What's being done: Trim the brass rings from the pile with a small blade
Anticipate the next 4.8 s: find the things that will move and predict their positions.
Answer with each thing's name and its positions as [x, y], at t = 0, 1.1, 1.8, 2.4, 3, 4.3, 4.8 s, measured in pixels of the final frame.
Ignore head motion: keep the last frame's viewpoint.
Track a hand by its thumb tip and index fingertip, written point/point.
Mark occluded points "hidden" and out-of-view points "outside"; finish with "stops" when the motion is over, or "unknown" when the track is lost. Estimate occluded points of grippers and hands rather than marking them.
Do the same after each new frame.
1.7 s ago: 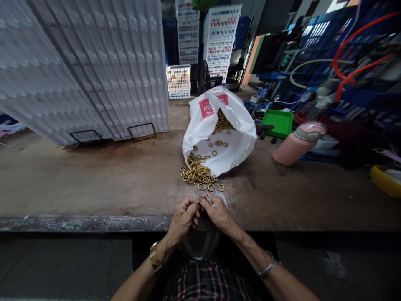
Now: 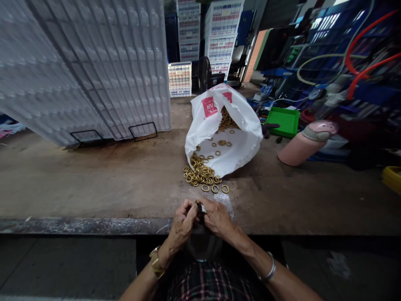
small blade with white-wrapped handle: [203, 208] [203, 193] [203, 198] [202, 202] [199, 201] [199, 201] [202, 197]
bunch of brass rings: [198, 203] [186, 214] hidden hidden hidden hidden hidden
brass ring: [206, 188] hidden [193, 202] [193, 202] [191, 204] hidden hidden
brass ring: [225, 189] [225, 189] [225, 189] [225, 189] [225, 189] [192, 202] [191, 203]
left hand: [197, 204]/[196, 212] [186, 199]/[186, 204] [194, 201]/[193, 205] [191, 202]/[192, 209] [192, 205]/[192, 214] [190, 202]/[190, 210] [189, 203]/[190, 207]
right hand: [208, 214]/[197, 207] [208, 195]/[203, 193] [194, 196]/[198, 204] [199, 203]/[197, 208] [206, 207]/[198, 203] [193, 201]/[192, 203] [193, 198]/[194, 208]

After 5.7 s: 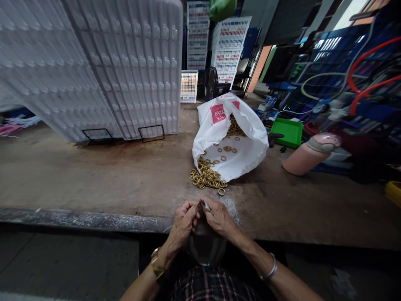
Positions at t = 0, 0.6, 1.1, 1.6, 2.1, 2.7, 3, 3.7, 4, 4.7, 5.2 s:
small blade with white-wrapped handle: [206, 206] [212, 199] [224, 191] [214, 198] [210, 200] [210, 202] [204, 207] [200, 190] [199, 189] [207, 196] [208, 196]
brass ring: [222, 191] [222, 191] [213, 196] [204, 201] [203, 202] [203, 202] [201, 201] [196, 204] hidden hidden hidden
left hand: [198, 204]/[198, 211] [200, 207]/[200, 212] [200, 204]/[201, 206] [201, 200]/[201, 203] [203, 202]/[202, 209] [200, 201]/[200, 208] [200, 200]/[200, 207] [195, 201]/[196, 208] [192, 202]/[193, 203] [196, 195]/[195, 196] [198, 196]/[197, 201]
right hand: [205, 208]/[200, 209] [219, 206]/[213, 200] [222, 193]/[223, 190] [206, 198]/[208, 201] [203, 198]/[206, 206] [207, 204]/[204, 207] [209, 212]/[201, 209] [205, 193]/[200, 187] [204, 191]/[200, 188] [209, 198]/[201, 195] [201, 195]/[203, 203]

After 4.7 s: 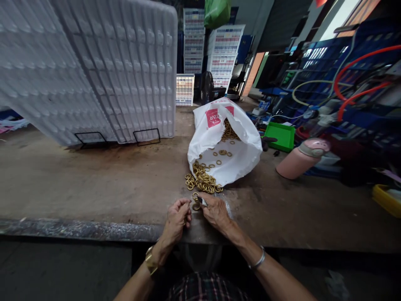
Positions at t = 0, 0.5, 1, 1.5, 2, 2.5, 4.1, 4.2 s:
small blade with white-wrapped handle: [202, 201] [203, 202] [203, 201] [203, 201] [200, 206] [194, 212] hidden hidden
brass ring: [196, 207] [193, 208] [192, 208] [193, 209] [191, 208] [188, 210] [190, 214] [190, 213]
left hand: [191, 202]/[189, 202] [192, 203]/[192, 207] [192, 204]/[193, 207] [194, 208]/[193, 215] [188, 208]/[188, 213] [186, 209]/[186, 217] [191, 213]/[194, 211] [191, 212]/[194, 212]
right hand: [204, 204]/[196, 201] [195, 201]/[198, 209] [193, 202]/[196, 209] [194, 203]/[195, 209] [194, 206]/[193, 213] [199, 217]/[190, 212] unknown

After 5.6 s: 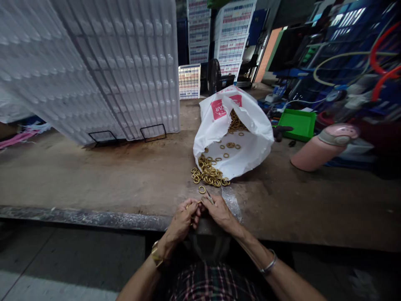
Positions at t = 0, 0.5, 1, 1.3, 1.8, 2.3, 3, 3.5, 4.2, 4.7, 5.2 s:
small blade with white-wrapped handle: [210, 198] [208, 201] [204, 206] [204, 206] [204, 208] [202, 190] [204, 197] [204, 199] [204, 198] hidden hidden
bunch of brass rings: hidden [189, 219] [191, 220] [191, 221] [192, 223] [184, 221] [183, 214] hidden hidden hidden hidden
brass ring: [199, 203] [197, 201] [198, 202] [198, 203] [197, 204] [190, 207] hidden hidden hidden hidden hidden
brass ring: [202, 190] [202, 190] [202, 190] [202, 190] [202, 190] [199, 193] [195, 197] [194, 200] [196, 202] hidden hidden
left hand: [199, 202]/[200, 208] [194, 202]/[196, 207] [195, 202]/[197, 209] [196, 202]/[197, 209] [197, 205]/[198, 212] [187, 201]/[189, 207] [186, 198]/[186, 201] [192, 199]/[193, 208] unknown
right hand: [202, 198]/[203, 207] [203, 201]/[199, 204] [206, 210]/[198, 209] [206, 209]/[199, 211] [209, 211]/[201, 209] [204, 192]/[204, 189] [200, 197]/[197, 196] [199, 199]/[196, 200] [200, 199]/[201, 205] [200, 201]/[199, 204] unknown

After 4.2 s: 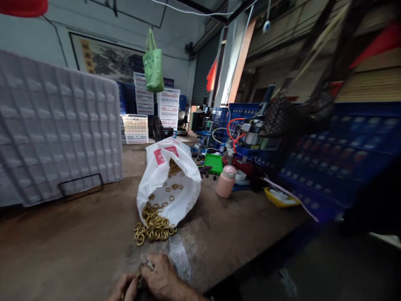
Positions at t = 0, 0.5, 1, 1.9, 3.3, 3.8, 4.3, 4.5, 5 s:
small blade with white-wrapped handle: [149, 264] hidden hidden [157, 263] [157, 256] [157, 256] [157, 257] [156, 258] [142, 248]
brass ring: [138, 277] hidden hidden [140, 273] [141, 270] [139, 275] [138, 275] [137, 274] [130, 281]

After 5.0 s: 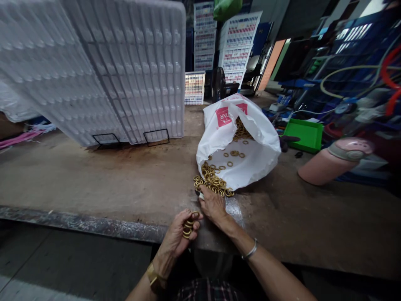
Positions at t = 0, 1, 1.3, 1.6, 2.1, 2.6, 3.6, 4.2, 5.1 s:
small blade with white-wrapped handle: [200, 195] [203, 204] [203, 204] [207, 204] [207, 206] [209, 207] [208, 204] [203, 206] [207, 202]
left hand: [192, 210]/[193, 215] [184, 209]/[183, 212] [188, 208]/[186, 213] [193, 204]/[193, 207] [193, 206]/[193, 213] [192, 206]/[193, 214] [193, 208]/[192, 216] [194, 205]/[195, 208] [193, 206]/[193, 207]
right hand: [203, 198]/[198, 190] [202, 206]/[201, 204] [207, 208]/[203, 206] [203, 206]/[201, 205] [201, 206]/[199, 205] [203, 205]/[200, 204] [201, 202]/[200, 204] [198, 205]/[195, 203] [197, 203]/[199, 211]

